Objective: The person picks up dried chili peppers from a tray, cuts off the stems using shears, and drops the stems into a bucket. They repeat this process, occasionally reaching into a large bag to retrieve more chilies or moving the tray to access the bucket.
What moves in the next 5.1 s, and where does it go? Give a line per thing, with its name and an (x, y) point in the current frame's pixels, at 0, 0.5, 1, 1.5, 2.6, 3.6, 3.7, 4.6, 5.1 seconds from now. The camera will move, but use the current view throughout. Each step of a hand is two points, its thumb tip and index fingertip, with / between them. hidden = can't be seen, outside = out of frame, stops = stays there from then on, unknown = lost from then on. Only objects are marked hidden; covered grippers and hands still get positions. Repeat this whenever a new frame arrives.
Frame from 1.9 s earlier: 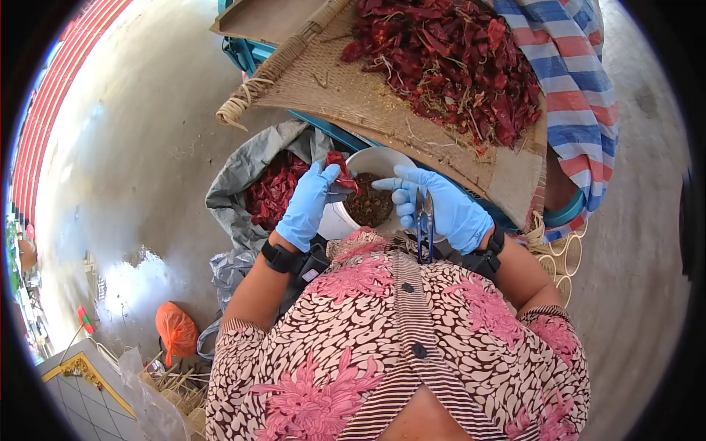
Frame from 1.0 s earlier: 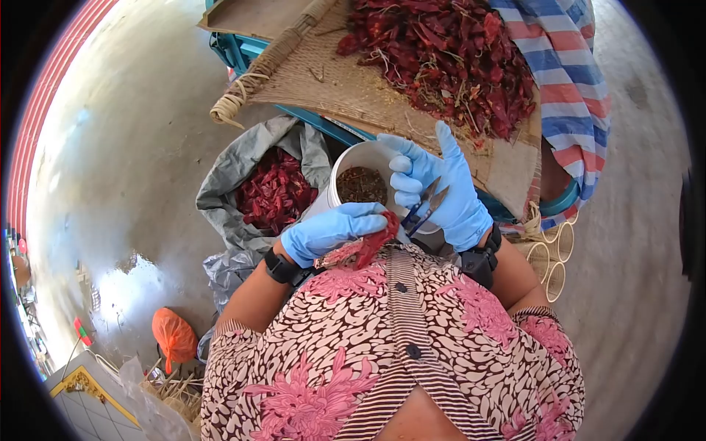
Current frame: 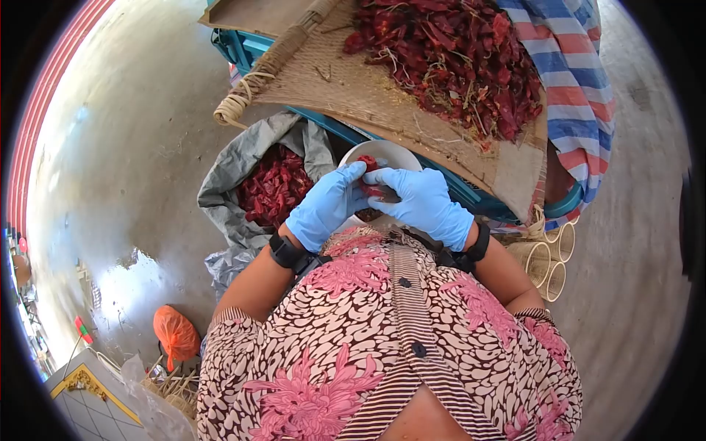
small blue-handled shears: (387, 194) (428, 198) (385, 198) (403, 196) (489, 124) hidden hidden (447, 179) (436, 169)
dried red chili pepper: (368, 176) (344, 167) (351, 175) (306, 181) hidden hidden hidden hidden hidden
dried red chili pepper: hidden hidden hidden hidden hidden (508, 118) (502, 116) (392, 138) (396, 169)
left hand: (356, 166)/(373, 164) (329, 156)/(345, 155) (340, 166)/(359, 164) (284, 174)/(292, 172) (323, 193)/(331, 192) (376, 194)/(388, 188) (414, 166)/(423, 159) (399, 147)/(401, 129) (396, 176)/(404, 157)
right hand: (377, 194)/(372, 180) (394, 202)/(388, 196) (373, 202)/(374, 191) (399, 203)/(397, 187) (481, 126)/(495, 128) (515, 127)/(510, 131) (507, 129)/(504, 130) (425, 180)/(422, 167) (408, 163)/(403, 169)

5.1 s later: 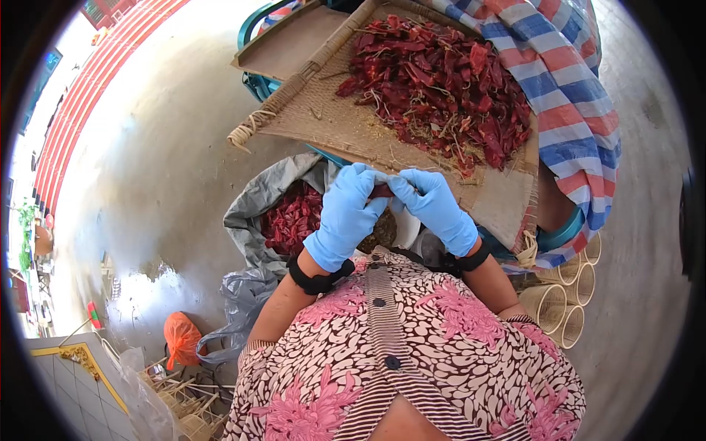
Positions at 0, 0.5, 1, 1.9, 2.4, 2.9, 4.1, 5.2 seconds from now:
small blue-handled shears: (417, 190) (428, 190) hidden hidden (398, 199) (390, 193) (383, 235) (384, 210)
dried red chili pepper: hidden hidden hidden (484, 111) (381, 172) hidden (368, 210) (362, 221)
left hand: (382, 198)/(386, 180) (373, 204)/(385, 187) (302, 212)/(281, 187) (370, 232)/(374, 214) (388, 176)/(392, 160) (371, 210)/(360, 161) (372, 218)/(378, 222) (362, 202)/(370, 214)
right hand: (389, 184)/(389, 192) (412, 165)/(408, 192) (463, 180)/(467, 174) (485, 117)/(492, 118) (392, 186)/(391, 193) (369, 200)/(375, 191) (387, 190)/(391, 222) (359, 209)/(367, 214)

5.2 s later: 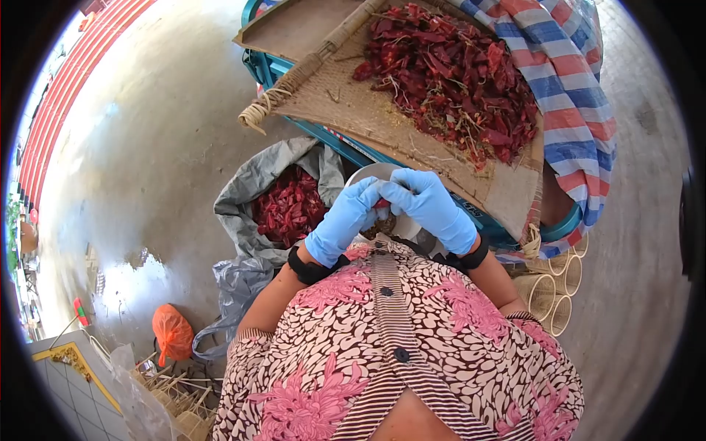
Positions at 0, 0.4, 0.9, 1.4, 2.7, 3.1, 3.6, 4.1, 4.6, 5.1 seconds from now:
small blue-handled shears: (406, 192) (409, 204) (396, 202) (387, 200) (462, 84) (470, 120) (477, 77) (439, 129) (424, 139) (422, 139)
dried red chili pepper: (382, 203) (382, 206) (361, 193) hidden hidden hidden hidden hidden hidden hidden
dried red chili pepper: hidden hidden hidden hidden hidden hidden hidden (410, 116) (395, 140) (387, 160)
left hand: (382, 182)/(389, 195) (375, 188)/(381, 203) (358, 183)/(362, 196) (321, 211)/(322, 197) (363, 220)/(369, 208) (352, 227)/(356, 218) (368, 212)/(381, 197) (413, 130)/(414, 95) (387, 149)/(404, 125) (394, 159)/(402, 160)
right hand: (382, 190)/(387, 196) (401, 178)/(403, 203) (394, 183)/(393, 199) (390, 205)/(385, 205) (458, 88)/(463, 79) (463, 124)/(468, 125) (469, 77)/(478, 78) (418, 128)/(415, 125) (395, 131)/(398, 130) (397, 125)/(395, 152)

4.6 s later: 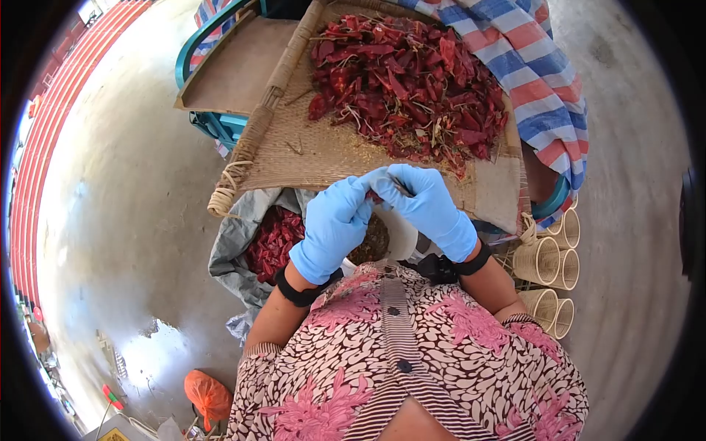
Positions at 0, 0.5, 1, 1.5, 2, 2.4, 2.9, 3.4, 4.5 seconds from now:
small blue-handled shears: (403, 187) (402, 192) (393, 199) (396, 231) (472, 138) (479, 134) (490, 128) (422, 175) (400, 191)
dried red chili pepper: (373, 195) (372, 222) (348, 226) hidden hidden hidden hidden hidden hidden
dried red chili pepper: hidden hidden hidden hidden hidden hidden (469, 124) (398, 152) (368, 206)
left hand: (367, 204)/(379, 176) (379, 220)/(386, 215) (342, 206)/(368, 226) (290, 251)/(269, 214) (341, 267)/(349, 249) (361, 254)/(372, 238) (389, 211)/(400, 182) (406, 159)/(399, 128) (363, 208)/(371, 215)
right hand: (371, 189)/(374, 183) (372, 185)/(377, 211) (382, 191)/(401, 224) (392, 241)/(394, 225) (473, 140)/(475, 133) (471, 148)/(475, 139) (475, 124)/(481, 133) (406, 174)/(415, 161) (388, 183)/(397, 219)

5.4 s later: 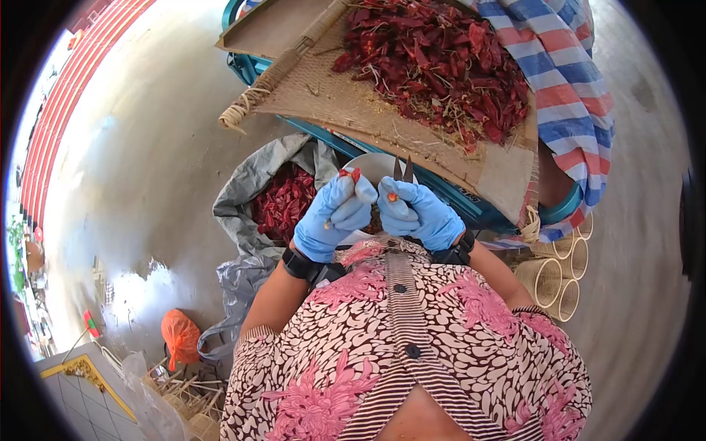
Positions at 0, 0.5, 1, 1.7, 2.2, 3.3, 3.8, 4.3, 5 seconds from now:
small blue-handled shears: (402, 182) (408, 193) (513, 134) (400, 199) (371, 245) hidden (314, 191) (316, 220) (320, 189)
gray-green woven sack of chilies: (277, 196) (277, 196) (277, 196) (277, 196) (277, 196) (277, 196) (270, 206) (265, 207) (256, 209)
gray plastic bag: (234, 295) (234, 295) (234, 295) (234, 295) (234, 295) (226, 255) (223, 252) (187, 243) (201, 288)
left hand: (340, 180)/(364, 200) (261, 175)/(243, 159) (321, 219)/(320, 210) (318, 248)/(313, 239) (340, 291)/(338, 287) (296, 278)/(293, 277) (292, 261)/(295, 270) (283, 257)/(281, 253) (221, 257)/(217, 244)
right hand: (390, 181)/(394, 205) (401, 198)/(406, 194) (509, 136)/(516, 134) (391, 203)/(395, 202) (361, 252)/(355, 254) (309, 189)/(313, 193) (313, 186)/(313, 188) (308, 219)/(312, 218) (318, 177)/(315, 181)

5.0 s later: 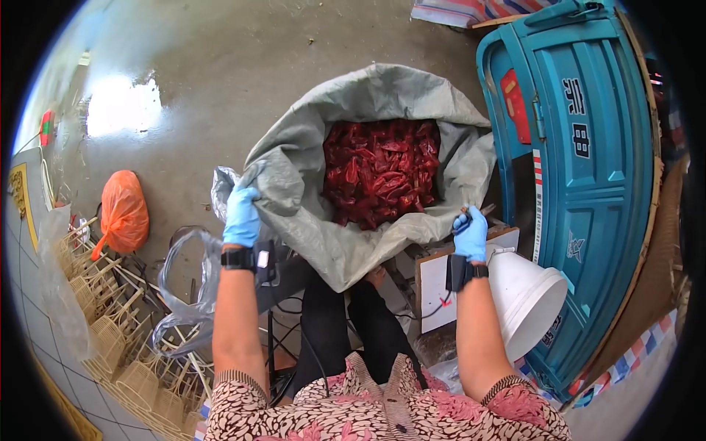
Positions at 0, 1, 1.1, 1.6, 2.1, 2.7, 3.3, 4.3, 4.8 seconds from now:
small blue-handled shears: (463, 219) (506, 269) (503, 269) (496, 276) (514, 237) (458, 214) (403, 194) (429, 375) (468, 409)
gray-green woven sack of chilies: (375, 173) (391, 176) (392, 173) (405, 141) (399, 145) (390, 174) (366, 167) (426, 234) (519, 372)
gray plastic bag: (204, 276) (275, 271) (288, 266) (303, 227) (267, 227) (256, 265) stops
left hand: (257, 196)/(261, 164) (352, 168)/(343, 134) (366, 184)/(368, 163) (366, 36)/(355, 18) (355, 252)/(361, 229) (365, 255)/(343, 215) (367, 265)/(374, 230) (405, 303)/(403, 260) (418, 322)/(440, 300)
right hand: (473, 205)/(466, 206) (497, 261)/(490, 264) (493, 267)/(487, 271) (486, 272)/(486, 276) (506, 236)/(508, 238) (442, 258)/(448, 254) (400, 203)/(403, 204) (418, 378)/(416, 372) (462, 409)/(463, 404)

